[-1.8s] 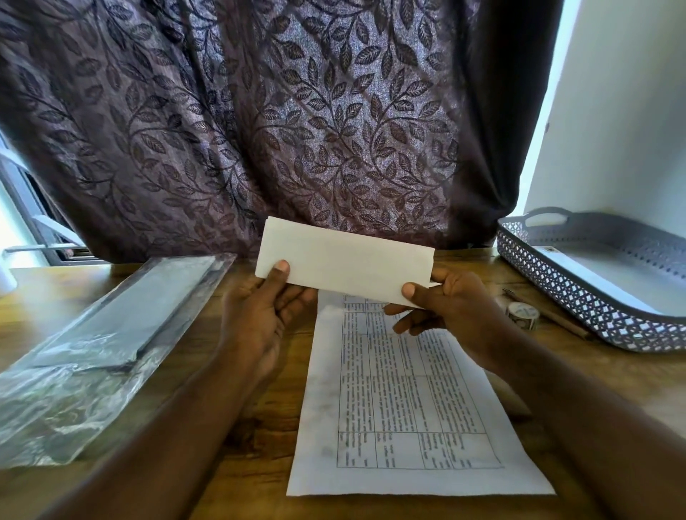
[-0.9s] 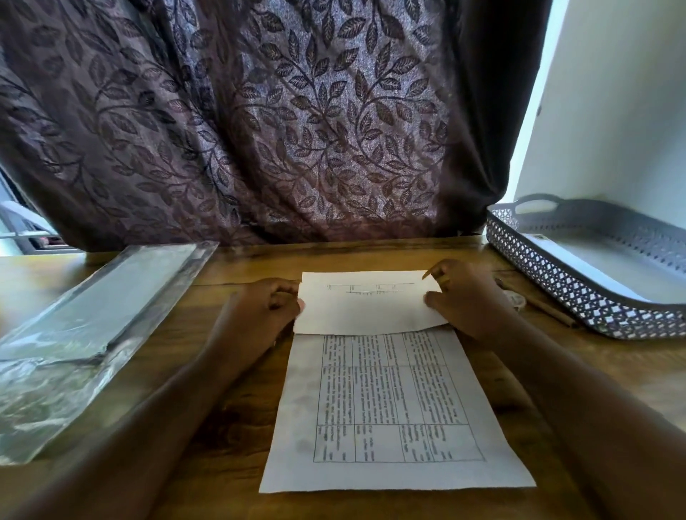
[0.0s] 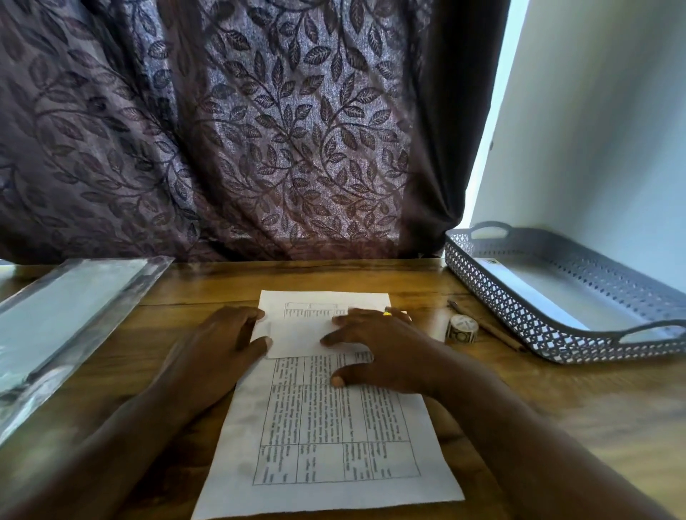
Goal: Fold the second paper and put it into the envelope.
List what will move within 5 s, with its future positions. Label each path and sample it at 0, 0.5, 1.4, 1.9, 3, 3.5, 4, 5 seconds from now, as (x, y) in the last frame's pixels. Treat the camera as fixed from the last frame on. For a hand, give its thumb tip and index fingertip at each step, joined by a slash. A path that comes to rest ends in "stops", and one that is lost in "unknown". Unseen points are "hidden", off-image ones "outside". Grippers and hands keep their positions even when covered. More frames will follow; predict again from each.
white envelope with yellow flap strip: hidden hidden hidden hidden outside outside outside (242, 396)
left hand: (269, 335)/(264, 307) (251, 332)/(248, 316) outside outside outside outside outside (239, 347)/(252, 325)
right hand: (328, 376)/(319, 331) (304, 372)/(285, 359) outside outside outside outside unknown

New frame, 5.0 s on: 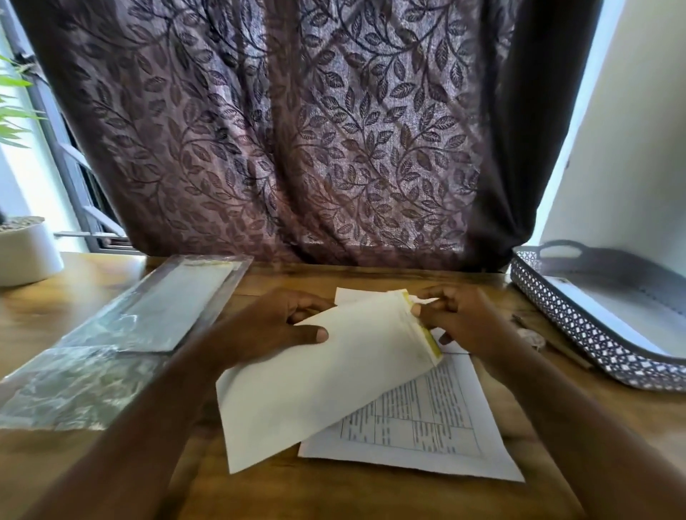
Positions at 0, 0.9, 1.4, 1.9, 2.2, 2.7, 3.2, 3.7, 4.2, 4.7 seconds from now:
white envelope with yellow flap strip: (327, 375) (330, 340) (330, 346) (330, 366) (332, 369) (321, 373) (339, 324) (343, 327) (310, 300) (314, 303)
left hand: (329, 334)/(341, 317) (279, 283)/(255, 308) (297, 296)/(275, 319) (342, 306)/(335, 316) (346, 309)/(342, 312) (343, 310)/(342, 317) (372, 383)/(365, 267) (371, 357)/(369, 268) (328, 338)/(312, 248) (331, 351)/(315, 255)
right hand: (412, 312)/(416, 300) (420, 318)/(415, 298) (412, 326)/(401, 312) (409, 315)/(428, 295) (416, 299)/(423, 321) (394, 330)/(367, 336) (425, 288)/(393, 289) (428, 281)/(377, 295) (443, 347)/(448, 316) (441, 355)/(450, 305)

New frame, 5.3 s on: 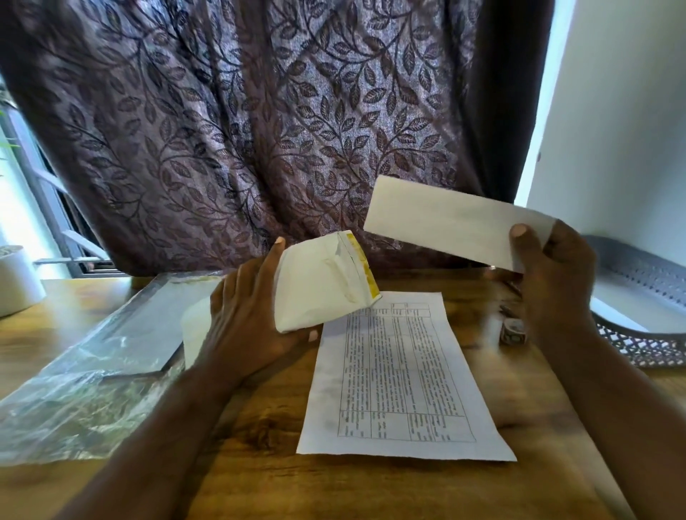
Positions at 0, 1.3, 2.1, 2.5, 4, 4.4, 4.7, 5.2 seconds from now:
folded white paper: (459, 224) (394, 298) (395, 306) hidden hidden hidden hidden hidden
white envelope with yellow flap strip: (287, 296) (310, 311) (315, 314) (316, 321) (391, 398) (391, 410) (378, 418) (366, 431)
left hand: (322, 331)/(275, 242) (336, 354)/(306, 260) (348, 352)/(314, 262) (352, 360)/(324, 266) (367, 331)/(374, 306) (366, 317)/(371, 295) (365, 321)/(375, 313) (381, 316)/(383, 316)
right hand: (520, 227)/(517, 220) (409, 280)/(397, 294) (379, 312)/(372, 324) (367, 338)/(356, 320) (419, 298)/(420, 300) (412, 313)/(403, 306) (401, 320)/(397, 320) (390, 330)/(394, 337)

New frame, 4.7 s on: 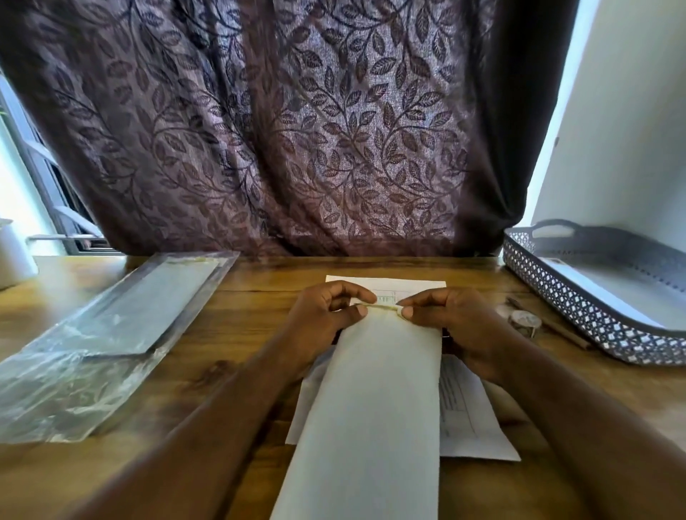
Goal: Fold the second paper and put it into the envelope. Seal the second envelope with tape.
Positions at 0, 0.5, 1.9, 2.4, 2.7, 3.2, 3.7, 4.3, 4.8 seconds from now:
white envelope with yellow flap strip: (373, 411) (360, 427) (357, 407) (380, 330) (395, 277) (430, 372) (428, 384) stops
small roll of printed tape: (524, 324) (524, 324) (524, 324) (524, 324) (524, 324) (524, 324) (518, 329) (448, 305) (424, 315)
left hand: (364, 308)/(374, 300) (381, 304)/(383, 303) (386, 306)/(384, 304) unknown
right hand: (402, 309)/(398, 309) (390, 318)/(394, 326) (411, 313)/(404, 314) (484, 241)/(438, 241) (451, 253)/(433, 242) (417, 308)/(429, 307) (522, 308)/(520, 297) (448, 318)/(455, 311) (423, 342)/(432, 327)

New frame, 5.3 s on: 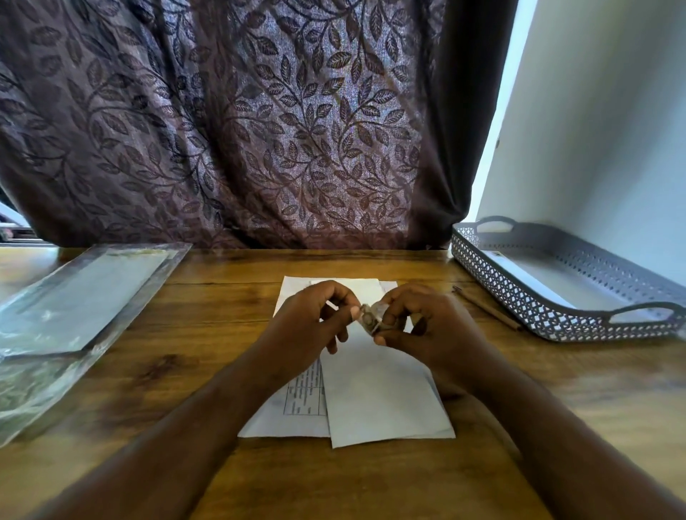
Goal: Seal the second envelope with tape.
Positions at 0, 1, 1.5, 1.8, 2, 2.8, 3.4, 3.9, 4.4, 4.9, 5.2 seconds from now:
white envelope with yellow flap strip: (377, 367) (377, 367) (371, 361) (377, 364) (383, 366) (372, 425) (365, 406) stops
small roll of printed tape: (372, 317) (468, 312) stops
stamp-like piece of printed tape: hidden (358, 296) (377, 305) (378, 305) (385, 295) (376, 303) (363, 316) stops
left hand: (355, 307)/(357, 311) (339, 295)/(348, 299) (322, 284)/(309, 280) (343, 288)/(335, 284) (343, 282)/(341, 281) (336, 312)/(347, 303) (342, 307)/(355, 290) (342, 313)/(360, 304) (344, 328)/(356, 323) (360, 328)/(360, 312) (358, 332)/(357, 312)
right hand: (375, 340)/(387, 331) (366, 304)/(370, 312) (385, 311)/(388, 319) (384, 310)/(393, 321) (393, 302)/(395, 311) (388, 304)/(385, 316) (366, 312)/(383, 324) (368, 314)/(384, 320) (362, 307)/(387, 319) (364, 306)/(390, 308) (372, 318)/(386, 317)

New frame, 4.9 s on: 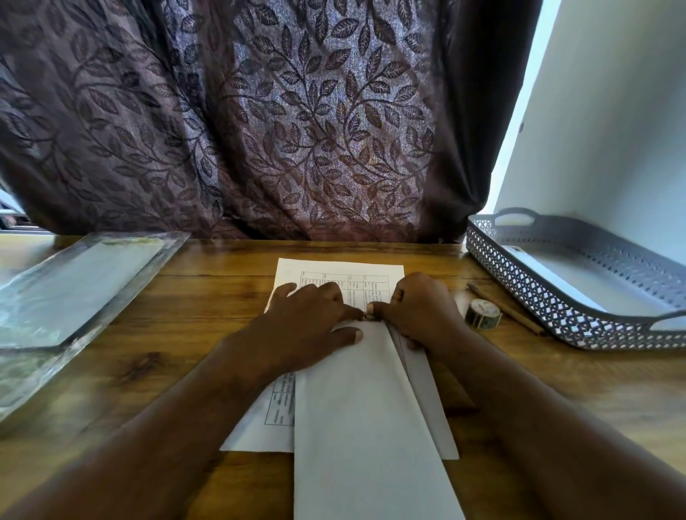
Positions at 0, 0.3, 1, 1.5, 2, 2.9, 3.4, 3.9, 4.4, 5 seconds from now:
white envelope with yellow flap strip: (362, 420) (362, 420) (362, 420) (362, 420) (362, 420) (362, 420) (362, 420) (384, 418) (368, 362) (346, 270)
stamp-like piece of printed tape: (370, 316) (368, 316) (367, 317) (372, 318) (370, 317) (370, 317) (370, 317) (368, 312) (342, 244) (334, 198)
left hand: (362, 328)/(364, 310) (360, 333)/(360, 309) (360, 346)/(356, 318) (365, 341)/(366, 306) (366, 349)/(361, 324) (370, 356)/(363, 316) (360, 345)/(360, 307) (323, 313)/(313, 310) (285, 251)/(295, 256) (314, 266)/(321, 262)
right hand: (368, 303)/(397, 306) (376, 317)/(392, 316) (364, 301)/(394, 303) (375, 315)/(394, 314) (381, 307)/(395, 308) (376, 316)/(396, 317) (380, 294)/(396, 311) (365, 319)/(394, 311) (358, 313)/(358, 307) (378, 304)/(375, 303)

